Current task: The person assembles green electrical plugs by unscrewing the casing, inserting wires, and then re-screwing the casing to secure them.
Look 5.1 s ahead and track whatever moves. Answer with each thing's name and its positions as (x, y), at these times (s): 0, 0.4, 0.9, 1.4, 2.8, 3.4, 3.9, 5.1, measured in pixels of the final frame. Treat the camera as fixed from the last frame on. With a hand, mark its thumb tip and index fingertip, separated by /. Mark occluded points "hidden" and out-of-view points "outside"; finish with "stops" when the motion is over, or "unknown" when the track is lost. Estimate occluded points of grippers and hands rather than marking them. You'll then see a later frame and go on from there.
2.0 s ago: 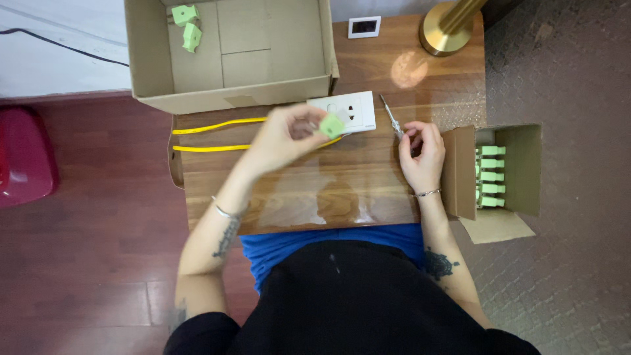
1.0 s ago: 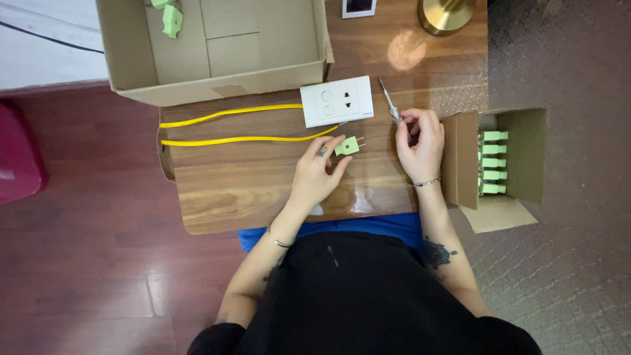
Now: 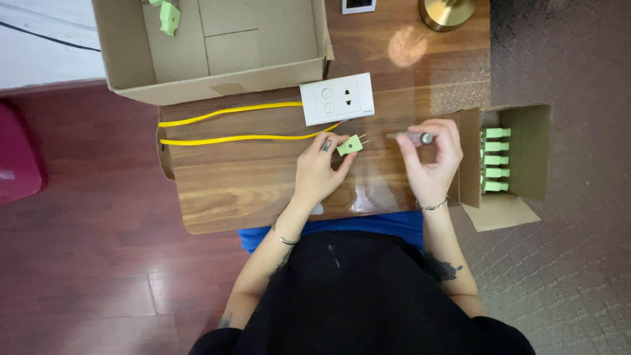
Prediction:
green plug cover: (350, 145) (348, 146) (348, 147) (347, 149) stops
clear-handled screwdriver: (412, 137) (374, 139) (369, 137) (365, 138) (354, 144) (354, 150) (354, 149) (353, 144)
right hand: (399, 132)/(412, 132) (357, 137)/(375, 136) (353, 131)/(371, 129) (350, 132)/(367, 130) (342, 151)/(350, 141) (337, 160)/(348, 145) (337, 162)/(339, 138) (356, 146)/(343, 141)

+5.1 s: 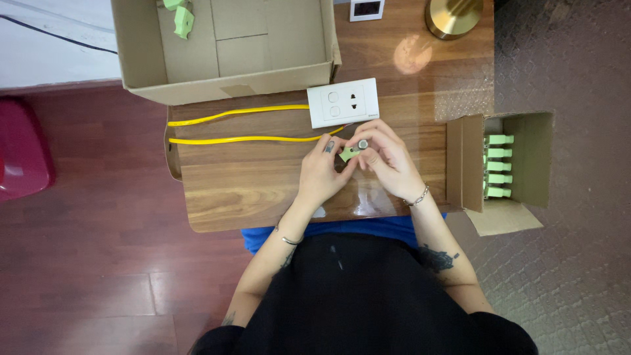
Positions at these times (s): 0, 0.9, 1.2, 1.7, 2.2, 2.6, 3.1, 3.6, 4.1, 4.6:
clear-handled screwdriver: (360, 146) (361, 143) (362, 144) (362, 144) (362, 144) (375, 143) (412, 120) stops
right hand: (362, 147)/(350, 143) (365, 144)/(350, 139) (348, 159)/(353, 132) (363, 144)/(353, 140) (357, 149)/(354, 140) (373, 143)/(371, 133) (412, 130)/(418, 132) (411, 136)/(412, 132) (383, 147)/(378, 143) (382, 147)/(377, 142)

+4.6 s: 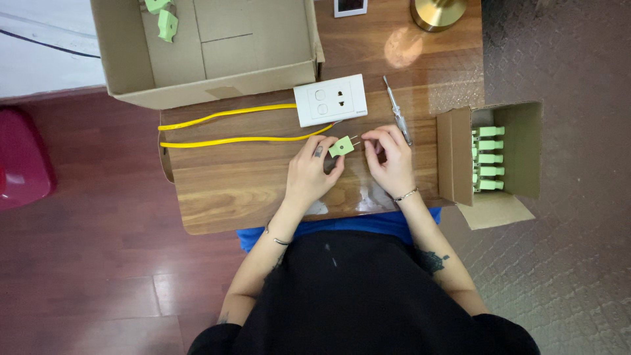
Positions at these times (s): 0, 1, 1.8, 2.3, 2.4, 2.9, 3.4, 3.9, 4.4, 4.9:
green plug body: (341, 147) (339, 160) stops
green plug cover: (341, 147) (339, 159) (353, 137) (349, 138) (347, 141) (346, 141) (361, 132) stops
metal plug prong: (354, 137) (354, 153) (353, 154) (352, 154) (352, 154) (352, 154) (352, 154) (352, 155) (352, 155) (357, 147)
metal plug prong: (356, 144) (354, 160) stops
right hand: (369, 143)/(364, 138) (346, 169)/(345, 150) (361, 147)/(359, 129) (360, 141)/(351, 133) (360, 143)/(349, 134) (359, 143)/(349, 138) (372, 139)/(366, 135) (362, 151)/(359, 150) (358, 153)/(357, 154) (368, 148)/(366, 148)

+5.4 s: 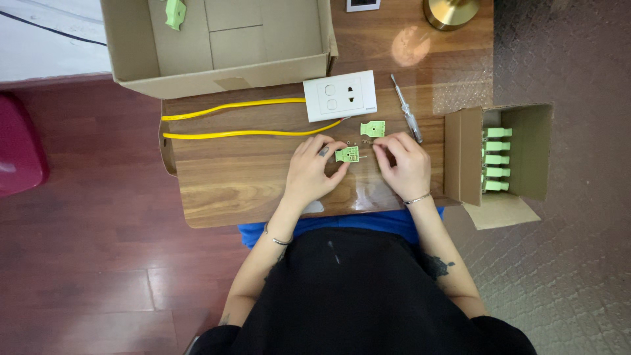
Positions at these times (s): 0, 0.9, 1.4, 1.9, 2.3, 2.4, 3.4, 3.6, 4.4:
yellow cable: (252, 132) (252, 132) (252, 132) (252, 132) (253, 133) (253, 133) (246, 149) stops
left hand: (346, 164)/(344, 147) (345, 164)/(345, 147) (346, 164)/(345, 147) (347, 166)/(345, 148) (326, 141)/(334, 131) (327, 141)/(334, 133) (331, 162)/(332, 161) (331, 161)/(333, 159) (332, 157)/(333, 155)
right hand: (377, 147)/(375, 145) (373, 152)/(373, 150) (375, 150)/(374, 149) (357, 162)/(358, 148) stops

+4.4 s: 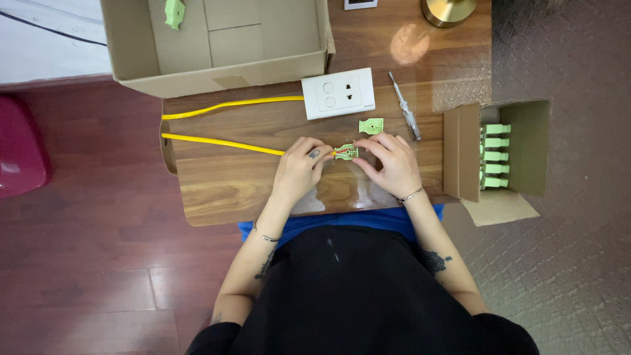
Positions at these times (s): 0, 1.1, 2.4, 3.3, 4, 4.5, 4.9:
metal plug prong: (364, 140) (364, 140) (364, 140) (360, 146) (354, 148) (354, 148) (360, 146)
right hand: (356, 159)/(356, 145) (371, 148)/(370, 146) (365, 153)/(361, 154) (365, 146)/(365, 146) (358, 150)/(358, 149) (359, 148)/(358, 147) (373, 135)/(369, 125)

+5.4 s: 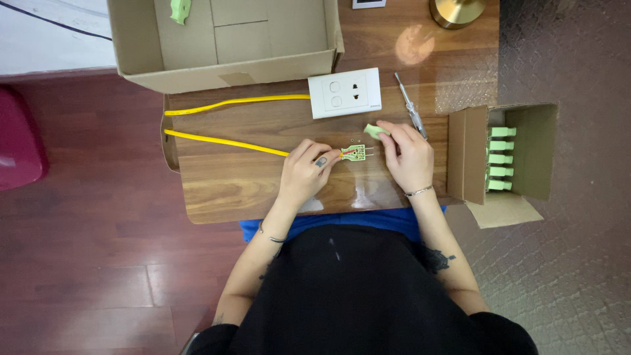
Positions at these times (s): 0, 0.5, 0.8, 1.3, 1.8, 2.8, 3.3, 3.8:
green plug cover: (375, 131) (376, 129) (377, 129) (369, 143) (353, 156) stops
left hand: (337, 154)/(337, 154) (337, 156)/(337, 154) (336, 155)/(337, 153) (336, 157)/(336, 155) (337, 157)/(336, 156) (350, 164)/(351, 153) (348, 156)/(349, 159) (350, 161)/(348, 165)
right hand: (381, 135)/(378, 126) (373, 138)/(374, 117) (379, 139)/(385, 117) (371, 155)/(372, 134) (358, 165)/(355, 148) (362, 162)/(358, 152) (362, 159)/(361, 161) (358, 163)/(358, 153)

